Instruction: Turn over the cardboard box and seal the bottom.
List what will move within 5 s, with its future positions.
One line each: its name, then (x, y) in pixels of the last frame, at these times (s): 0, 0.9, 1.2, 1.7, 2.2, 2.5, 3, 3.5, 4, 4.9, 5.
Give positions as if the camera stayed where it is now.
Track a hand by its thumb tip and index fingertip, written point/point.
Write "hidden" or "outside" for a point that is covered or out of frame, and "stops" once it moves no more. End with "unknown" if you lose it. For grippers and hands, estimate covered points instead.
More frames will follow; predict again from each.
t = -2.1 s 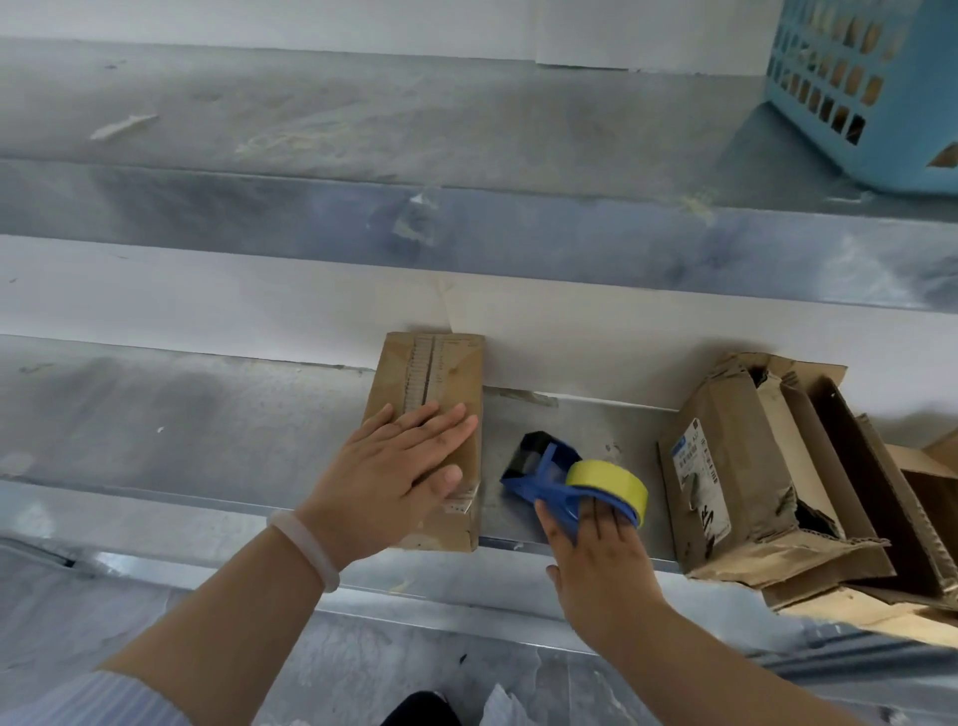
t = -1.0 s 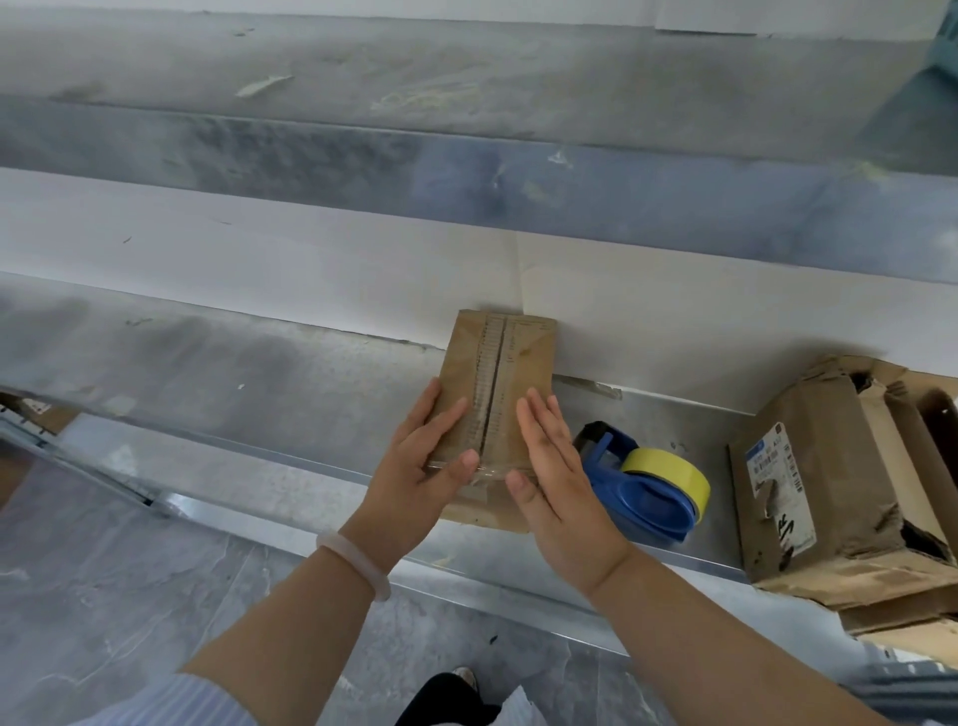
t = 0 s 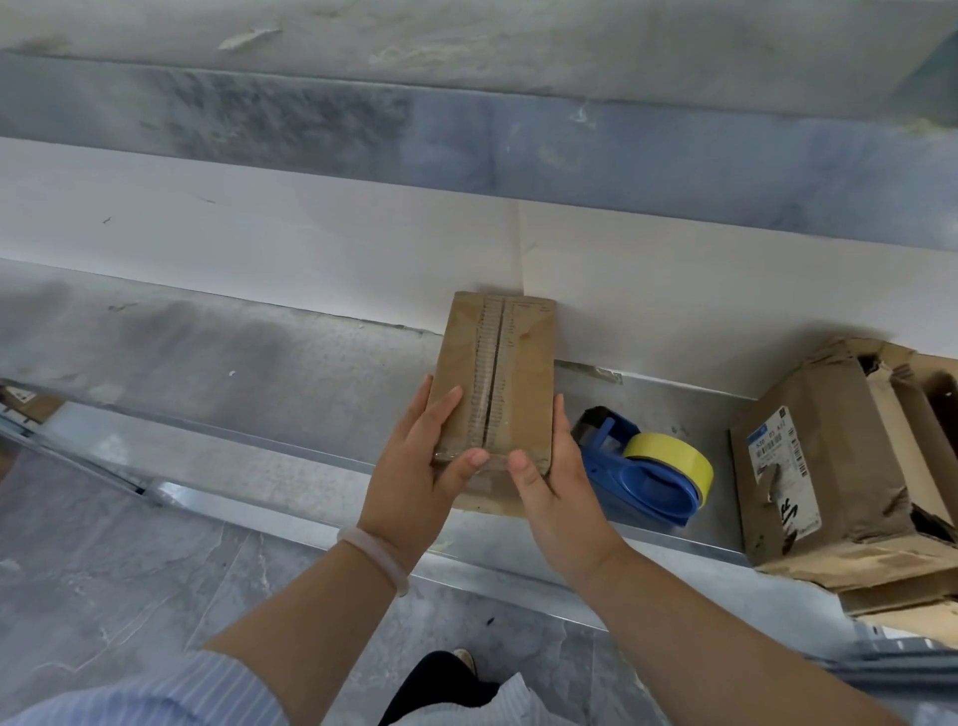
taped brown cardboard box: (495, 398) (495, 400) (483, 420) (451, 430) (425, 431) (415, 420) (428, 398) (441, 387) stops
blue tape dispenser with yellow roll: (644, 470) (644, 470) (644, 470) (644, 470) (644, 470) (644, 470) (644, 470) (626, 467) (618, 476) (669, 421) (665, 408)
left hand: (486, 440)/(460, 387) (430, 406)/(435, 378) (440, 451)/(425, 410) (396, 405)/(355, 356) (325, 383)/(310, 337) (346, 401)/(330, 364) (403, 454)/(394, 384) (503, 461)/(528, 426) (631, 493)/(610, 493) (581, 454)/(623, 457) (578, 457)/(617, 463)
right hand: (504, 446)/(547, 388) (542, 415)/(553, 381) (565, 402)/(549, 389) (505, 452)/(565, 384) (473, 421)/(467, 394) (462, 424)/(480, 407) (477, 467)/(495, 411) (637, 496)/(670, 450) (644, 529)/(636, 465) (725, 425)/(644, 406) (730, 420)/(665, 408)

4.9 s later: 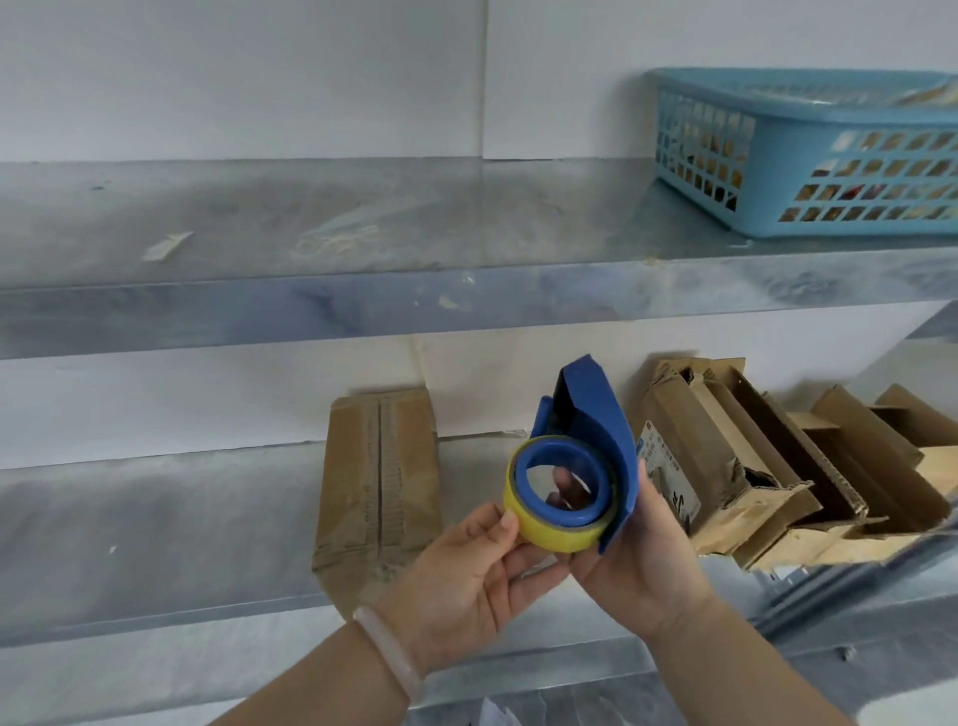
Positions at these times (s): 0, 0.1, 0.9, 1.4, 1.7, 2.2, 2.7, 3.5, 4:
blue tape dispenser with yellow roll: (576, 461) (571, 452) (496, 543) (490, 566) (545, 552) (537, 549) (516, 555) (577, 551) (509, 570)
left hand: (520, 509)/(552, 501) (518, 513)/(548, 508) (422, 509)/(445, 506) (370, 513)/(379, 519) (290, 541)/(299, 550) (297, 552)/(305, 555) (276, 510)/(280, 496) (424, 542)/(438, 490) (426, 539)/(429, 483)
right hand: (614, 451)/(555, 454) (616, 446)/(570, 451) (524, 537)/(493, 494) (519, 586)/(483, 529) (574, 572)/(531, 517) (547, 566)/(512, 520) (526, 574)/(497, 528) (592, 565)/(556, 522) (481, 559)/(467, 534)

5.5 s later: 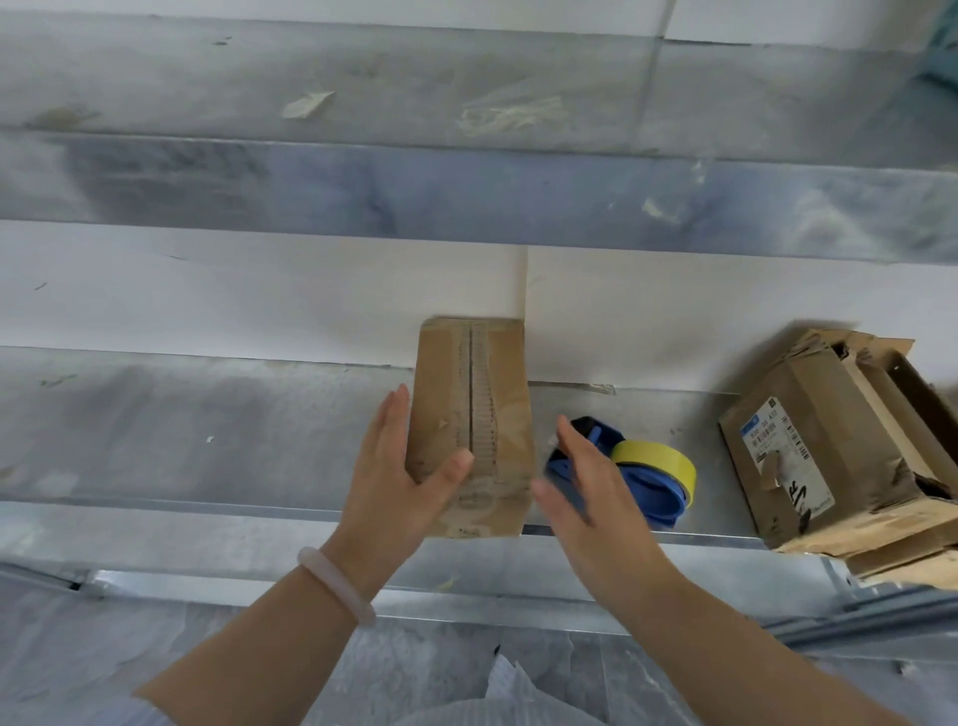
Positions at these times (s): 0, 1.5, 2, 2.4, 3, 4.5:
taped brown cardboard box: (472, 425) (485, 426) (485, 425) (480, 427) (411, 460) (421, 460)
left hand: (470, 449)/(416, 381) (438, 458)/(420, 413) (476, 451)/(452, 409) (432, 459)/(422, 412) (368, 427)/(303, 371) (384, 433)/(376, 374)
right hand: (528, 481)/(556, 411) (545, 446)/(535, 413) (497, 458)/(510, 417) (543, 450)/(533, 416) (484, 421)/(464, 416) (441, 451)/(477, 376)

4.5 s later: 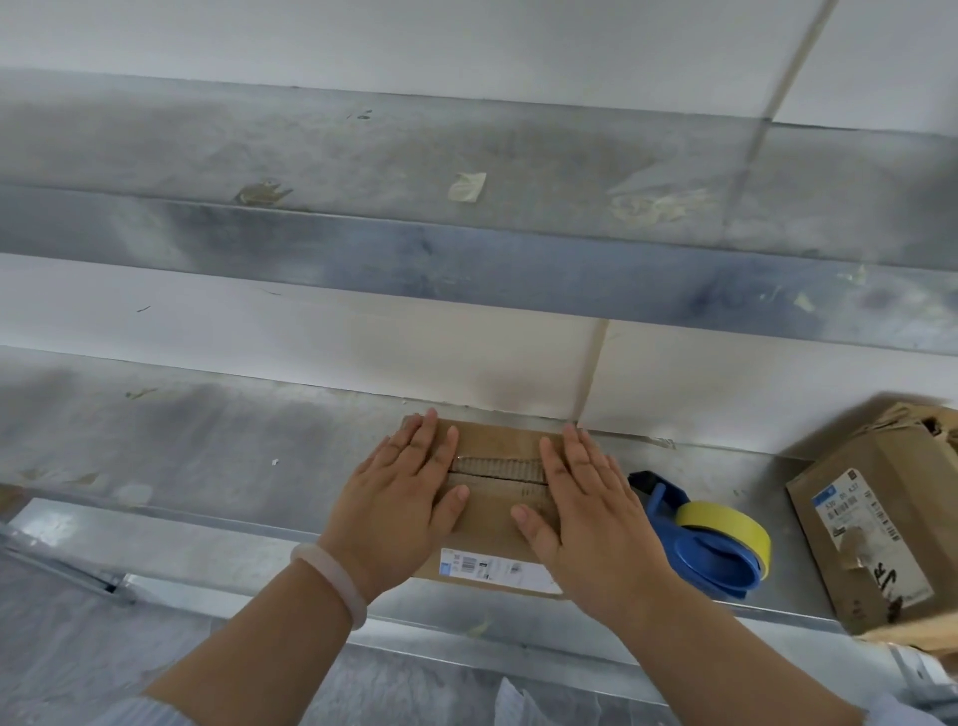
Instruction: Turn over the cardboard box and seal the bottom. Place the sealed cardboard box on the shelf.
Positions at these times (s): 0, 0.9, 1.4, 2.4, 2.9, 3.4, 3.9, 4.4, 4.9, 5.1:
taped brown cardboard box: (491, 506) (493, 518) (498, 530) outside outside outside outside outside outside outside
left hand: (462, 477)/(452, 416) (436, 540)/(406, 432) (443, 576)/(399, 446) outside outside outside outside outside outside outside
right hand: (519, 502)/(550, 426) (561, 485)/(600, 435) (559, 492)/(595, 436) outside outside outside outside outside outside outside

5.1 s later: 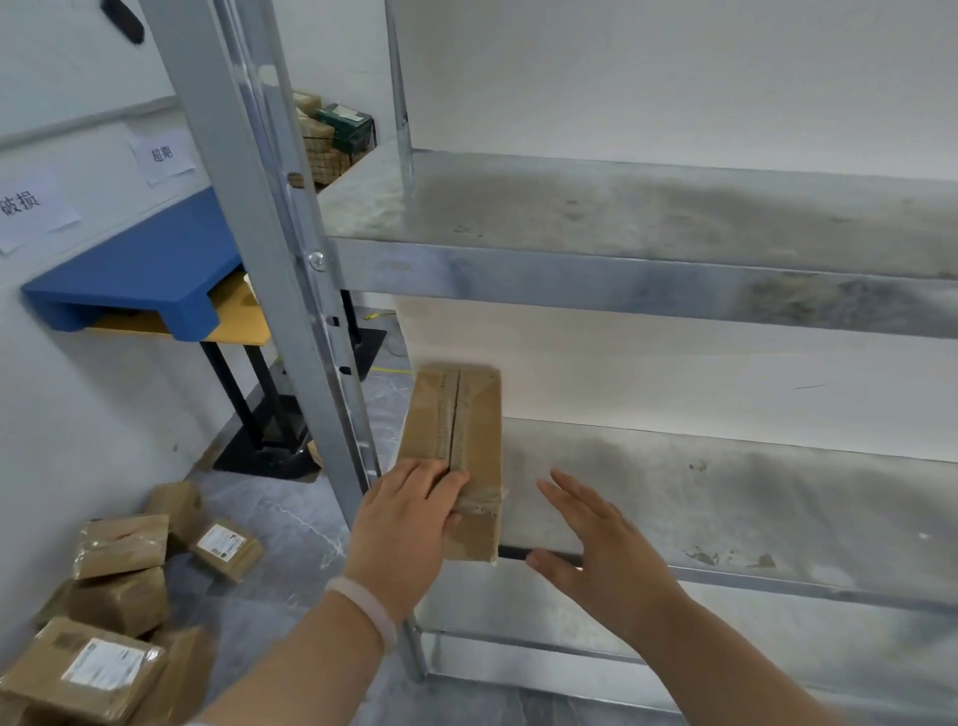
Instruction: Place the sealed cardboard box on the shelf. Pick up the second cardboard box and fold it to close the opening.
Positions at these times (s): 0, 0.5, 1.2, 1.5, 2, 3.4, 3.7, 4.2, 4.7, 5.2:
taped brown cardboard box: (452, 457) (473, 447) hidden hidden hidden hidden hidden hidden hidden hidden
left hand: (453, 523)/(458, 482) (651, 529)/(655, 460) outside outside outside outside outside outside outside outside
right hand: (526, 549)/(539, 470) (723, 566)/(735, 496) outside outside outside outside outside outside outside outside

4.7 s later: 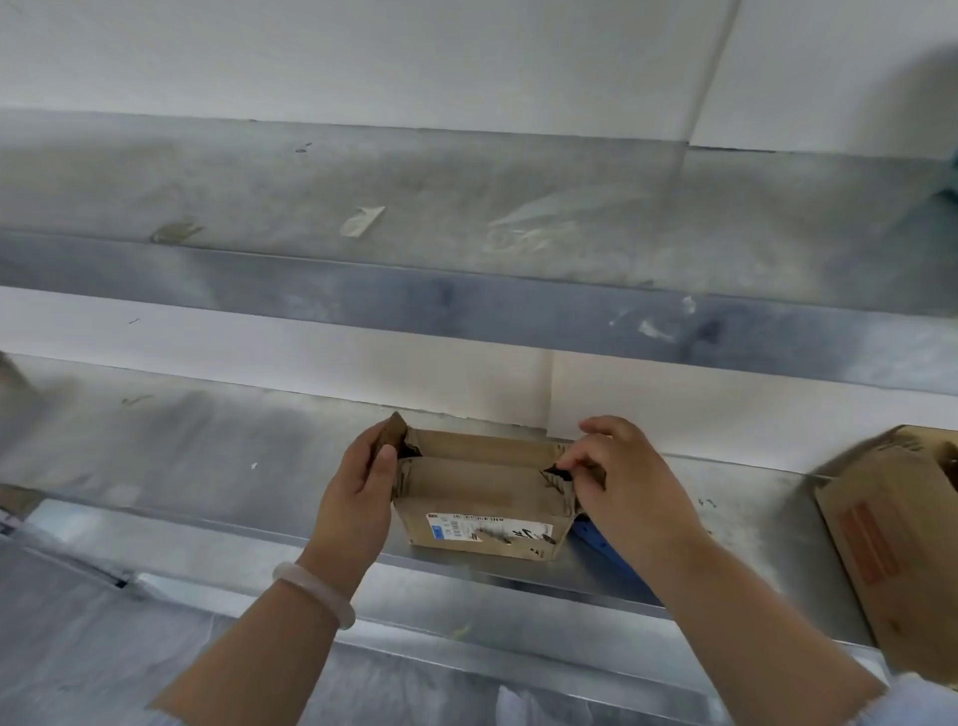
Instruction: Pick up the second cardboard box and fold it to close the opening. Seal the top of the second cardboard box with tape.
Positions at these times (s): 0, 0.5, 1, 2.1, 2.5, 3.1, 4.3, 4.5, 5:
blue tape dispenser with yellow roll: (602, 546) (602, 546) (602, 546) (602, 546) (602, 546) (602, 546) (750, 528) (848, 518) (921, 520)
worn cardboard box with torn white label: (482, 491) (486, 490) (491, 484) (484, 482) (484, 486) (486, 487) (554, 503) (628, 513) (746, 533)
left hand: (385, 448)/(396, 422) (396, 441)/(408, 417) (405, 456)/(424, 435) (440, 485)/(451, 430) (423, 469)/(437, 465) (451, 465)/(446, 435) (510, 498)/(515, 457) (589, 502)/(591, 461) (740, 495)/(714, 462)
right hand: (575, 468)/(559, 474) (556, 496)/(563, 488) (549, 492)/(549, 416) (541, 490)/(556, 440) (545, 484)/(551, 457) (534, 492)/(543, 442) (755, 551)/(774, 498) (856, 553)/(887, 492) (936, 581)/outside

